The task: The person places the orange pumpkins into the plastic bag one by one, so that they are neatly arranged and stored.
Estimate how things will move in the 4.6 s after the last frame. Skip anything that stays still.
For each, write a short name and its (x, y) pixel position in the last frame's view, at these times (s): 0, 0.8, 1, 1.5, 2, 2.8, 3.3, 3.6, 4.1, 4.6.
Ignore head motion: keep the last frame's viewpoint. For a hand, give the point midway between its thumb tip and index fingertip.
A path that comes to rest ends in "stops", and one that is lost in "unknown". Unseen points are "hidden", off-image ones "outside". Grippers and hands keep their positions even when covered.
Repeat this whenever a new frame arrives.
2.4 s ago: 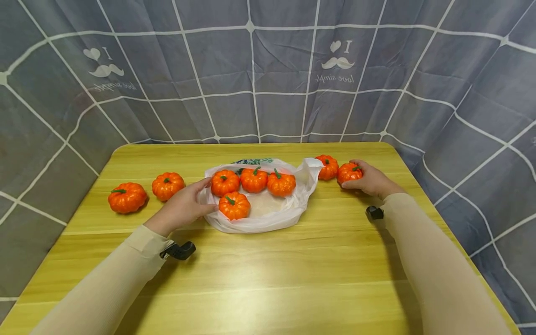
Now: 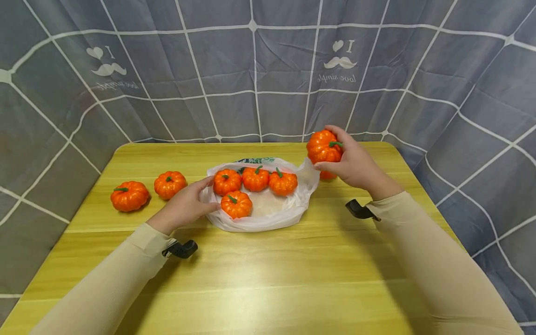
small orange pumpkin: (324, 149) (265, 194) (263, 197) (262, 196) (263, 200) stops
right hand: (316, 146) (258, 193) (255, 196) (255, 197) (255, 199) (254, 201) (253, 202) (254, 198) (280, 159) (322, 138)

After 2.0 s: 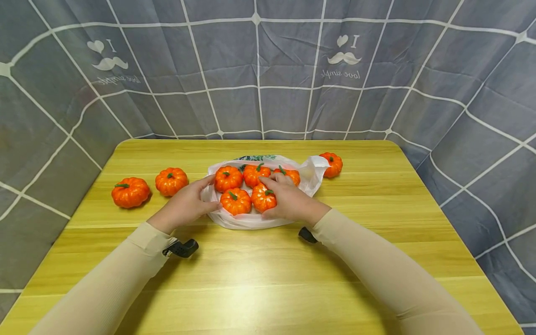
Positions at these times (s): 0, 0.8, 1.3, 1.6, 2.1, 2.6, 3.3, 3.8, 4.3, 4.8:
right hand: (257, 197) (256, 199) (255, 199) (256, 196) (283, 156) (325, 136) (329, 154) (324, 162) unknown

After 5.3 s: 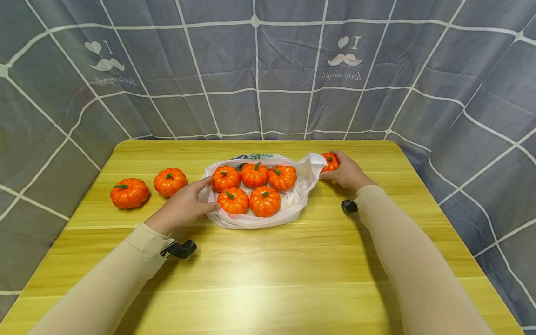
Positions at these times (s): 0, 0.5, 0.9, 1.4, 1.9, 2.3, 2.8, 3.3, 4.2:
small orange pumpkin: (330, 163) (329, 163) (331, 159) (336, 130) (308, 129) (284, 157) (283, 184) (291, 193) (291, 200)
right hand: (323, 162) (322, 163) (327, 156) (333, 125) (303, 127) (279, 154) (277, 182) (286, 190) (286, 201)

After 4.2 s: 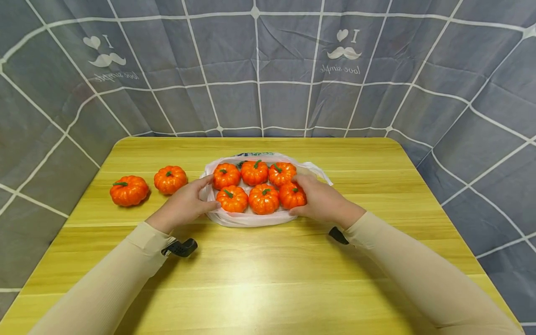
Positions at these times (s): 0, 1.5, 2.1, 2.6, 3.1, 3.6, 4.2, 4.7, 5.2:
left hand: (215, 189) (214, 189) (213, 188) (204, 184) (181, 177) (143, 172) (131, 181) stops
right hand: (287, 197) (289, 195) (294, 179) (307, 177) (309, 176) stops

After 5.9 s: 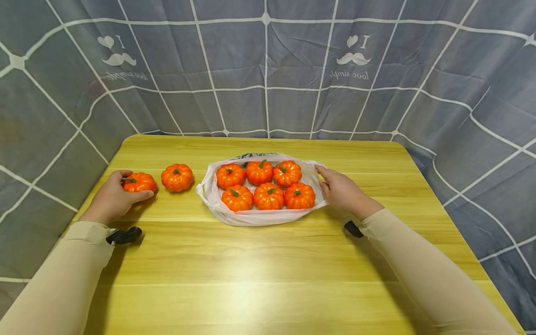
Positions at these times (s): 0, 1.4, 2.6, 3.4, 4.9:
small orange pumpkin: (139, 185) (139, 184) (222, 169) (245, 174) (251, 175)
left hand: (138, 182) (137, 180) (223, 166) (246, 171) (252, 172)

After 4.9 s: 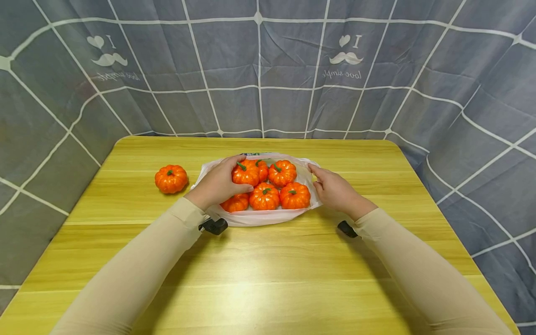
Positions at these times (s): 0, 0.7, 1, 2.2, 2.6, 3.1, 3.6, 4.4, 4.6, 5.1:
left hand: (247, 171) (247, 171) (247, 171) (207, 157) (181, 162) (174, 171) stops

